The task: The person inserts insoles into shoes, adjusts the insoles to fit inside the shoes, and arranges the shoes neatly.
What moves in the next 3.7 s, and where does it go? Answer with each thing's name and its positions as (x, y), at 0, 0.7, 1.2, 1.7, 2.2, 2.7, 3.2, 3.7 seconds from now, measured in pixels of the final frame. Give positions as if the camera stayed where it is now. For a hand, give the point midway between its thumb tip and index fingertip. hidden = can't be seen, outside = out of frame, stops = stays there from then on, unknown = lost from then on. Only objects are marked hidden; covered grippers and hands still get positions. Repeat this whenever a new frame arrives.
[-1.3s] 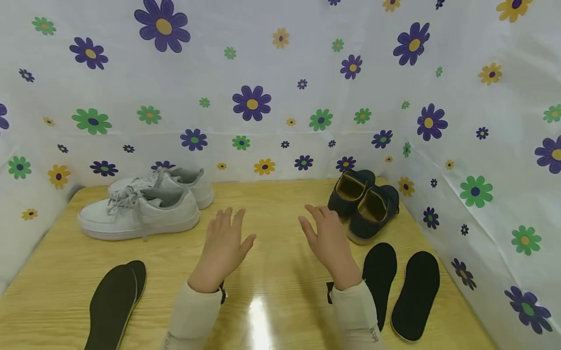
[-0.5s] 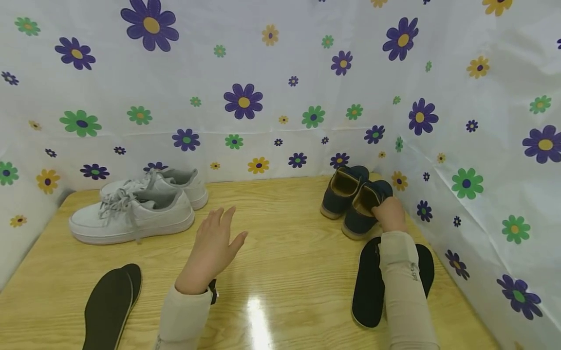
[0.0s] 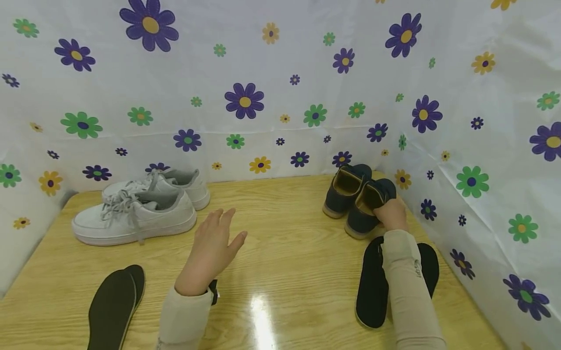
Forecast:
navy lace-up shoe: (368, 209) (358, 210) (348, 219) (338, 232) (333, 244) (322, 254) (323, 258) (320, 260)
right hand: (366, 208) (360, 207) (350, 215) (338, 233) (335, 249) (331, 257) (330, 264) (326, 263)

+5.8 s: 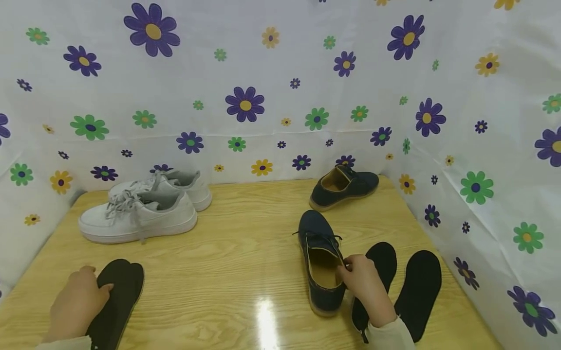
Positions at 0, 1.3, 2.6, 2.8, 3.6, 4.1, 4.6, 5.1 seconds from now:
dark insole with light edge: (114, 301) (173, 272) (226, 207) (232, 211) (278, 193) (280, 213) (288, 219) (298, 233)
left hand: (107, 274) (155, 235) (189, 197) (193, 199) (209, 197) (250, 210) (259, 220) (285, 225)
right hand: (328, 259) (290, 243) (308, 217) (305, 214) (315, 209) (309, 221) (314, 210) (294, 227)

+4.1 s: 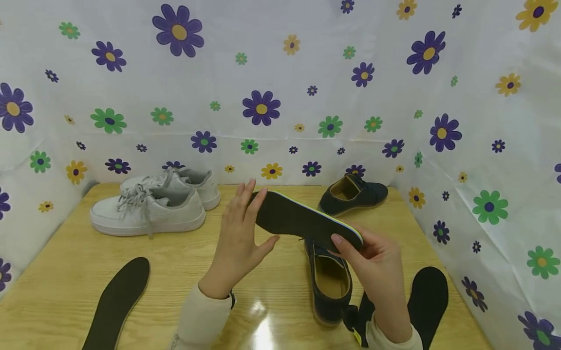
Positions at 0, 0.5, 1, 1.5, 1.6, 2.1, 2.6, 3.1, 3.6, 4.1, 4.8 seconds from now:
navy lace-up shoe: (329, 270) (329, 270) (329, 270) (329, 270) (329, 270) (338, 269) (337, 257) (335, 254) stops
dark insole with light edge: (302, 221) (307, 226) (309, 239) (330, 229) (344, 221) (372, 274) (363, 322) (349, 306) (342, 300) (335, 295) (334, 286)
left hand: (263, 214) (272, 223) (296, 230) (315, 222) (316, 219) (323, 249) (320, 244) stops
right hand: (323, 229) (329, 218) (306, 233) (327, 230) (339, 227) (362, 257) (353, 300) (342, 287) (332, 276) (324, 272) (322, 293)

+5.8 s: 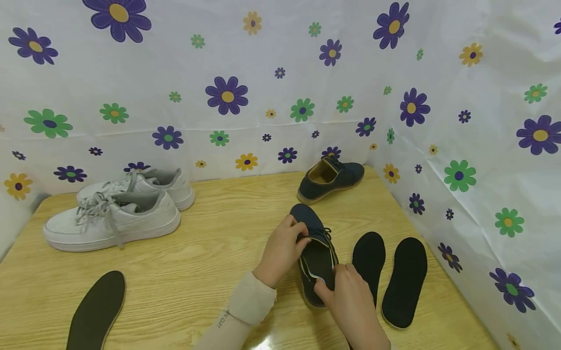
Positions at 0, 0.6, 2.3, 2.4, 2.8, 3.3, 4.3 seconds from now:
dark insole with light edge: (319, 263) (317, 256) (319, 251) (319, 252) (319, 252) (324, 263) (324, 263)
left hand: (299, 235) (299, 235) (306, 237) (307, 236) (308, 236) (306, 235) (312, 183)
right hand: (314, 270) (309, 256) (310, 269) unknown

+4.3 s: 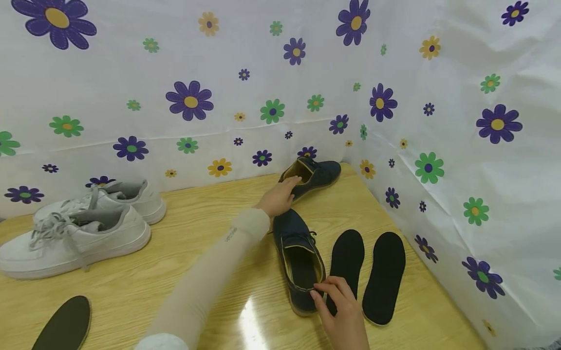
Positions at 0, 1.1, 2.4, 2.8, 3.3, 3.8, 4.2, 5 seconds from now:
navy lace-up shoe: (310, 177) (288, 184) (244, 219) (245, 238) (246, 251) (244, 256) (241, 261) (230, 283)
left hand: (287, 185) (263, 193) (251, 239) (258, 259) (262, 275) (264, 282) (263, 286) unknown
right hand: (301, 283) (300, 284) (298, 269) (294, 271) (292, 272) stops

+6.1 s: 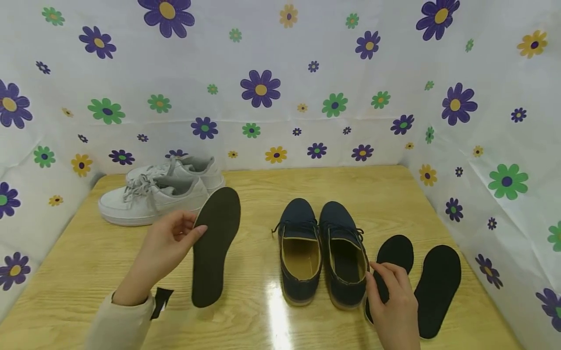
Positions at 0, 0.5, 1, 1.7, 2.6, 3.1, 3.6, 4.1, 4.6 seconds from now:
navy lace-up shoe: (299, 249) (299, 249) (299, 249) (299, 249) (299, 249) (299, 249) (299, 249) (300, 248) (301, 237)
dark insole with light edge: (213, 245) (262, 210) (268, 195) (298, 210) (308, 220) (305, 223) (320, 207) (352, 260) (332, 296)
left hand: (199, 223) (238, 196) (247, 195) (280, 208) (277, 209) (287, 219) (283, 207) (291, 232) (289, 228)
right hand: (355, 264) (350, 262) (344, 251) (309, 214) (311, 218) (304, 219) (318, 210) (334, 239) (314, 274)

